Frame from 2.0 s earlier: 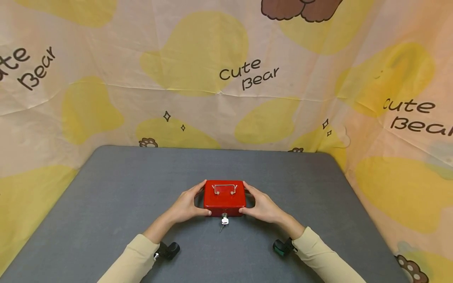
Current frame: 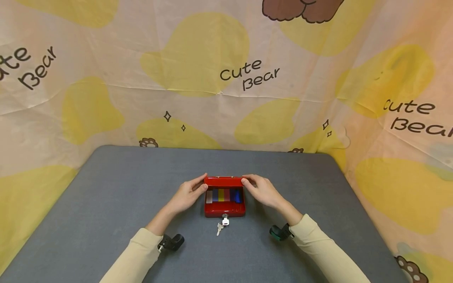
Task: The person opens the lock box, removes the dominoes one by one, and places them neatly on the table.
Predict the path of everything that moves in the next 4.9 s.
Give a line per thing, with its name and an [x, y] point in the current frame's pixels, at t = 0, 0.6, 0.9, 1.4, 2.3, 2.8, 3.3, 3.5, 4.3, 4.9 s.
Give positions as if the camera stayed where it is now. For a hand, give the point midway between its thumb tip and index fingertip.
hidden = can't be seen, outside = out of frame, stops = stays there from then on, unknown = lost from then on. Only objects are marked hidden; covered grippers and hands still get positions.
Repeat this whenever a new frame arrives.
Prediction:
left hand: [204, 181] [204, 176] [203, 173] [203, 169] [204, 167] [203, 173] [204, 185] [206, 190] [207, 199] [208, 198]
right hand: [239, 179] [240, 175] [240, 173] [240, 168] stops

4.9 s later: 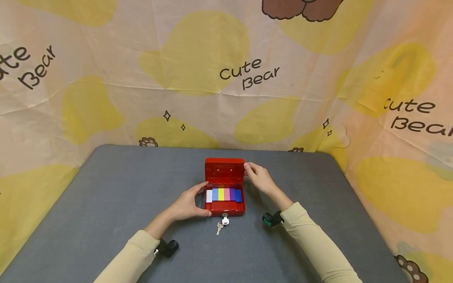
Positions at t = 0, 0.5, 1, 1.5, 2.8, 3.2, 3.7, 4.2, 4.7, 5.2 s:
right hand: [240, 166] [243, 164] [247, 170] [238, 179] [209, 193] [206, 195] [205, 196] [205, 198] stops

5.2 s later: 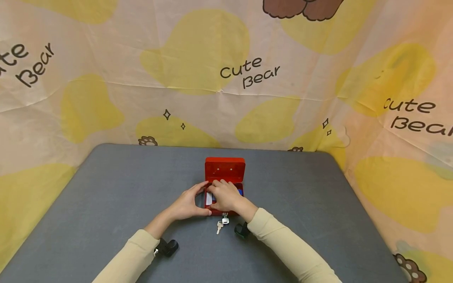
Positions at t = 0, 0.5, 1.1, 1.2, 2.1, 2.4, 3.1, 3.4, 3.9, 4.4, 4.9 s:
white domino: [209, 198] [209, 198] [209, 197] [209, 197] [223, 191] [230, 189] [245, 187] [251, 186] [256, 187] stops
right hand: [205, 200] [205, 199] [205, 198] [205, 198] [219, 193] [226, 190] [242, 188] [248, 187] [252, 187] stops

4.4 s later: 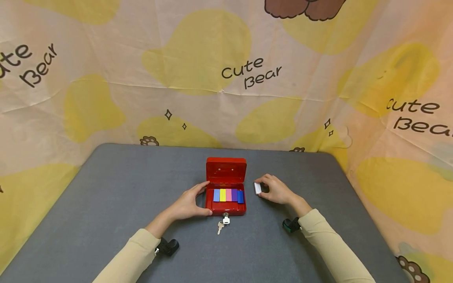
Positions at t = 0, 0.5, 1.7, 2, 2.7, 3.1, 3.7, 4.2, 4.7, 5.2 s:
right hand: [254, 189] [254, 189] [251, 185] [245, 187] [227, 192] [220, 193] [213, 195] stops

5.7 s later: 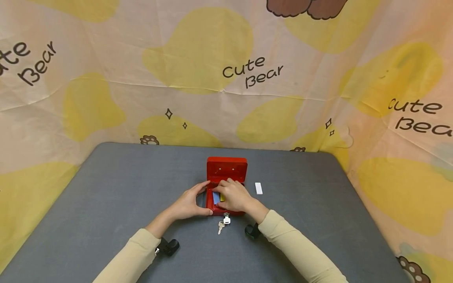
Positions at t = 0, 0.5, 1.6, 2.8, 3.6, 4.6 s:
light blue domino: [217, 197] [217, 197] [229, 194] [255, 191] [265, 188] [266, 189]
right hand: [212, 198] [213, 197] [225, 195] [252, 191] [260, 188] [261, 189]

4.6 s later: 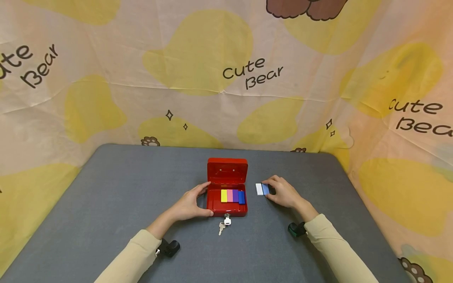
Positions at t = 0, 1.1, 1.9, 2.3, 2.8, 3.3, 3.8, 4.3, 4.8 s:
right hand: [262, 190] [262, 186] [249, 188] [239, 192] [225, 195] [220, 197] stops

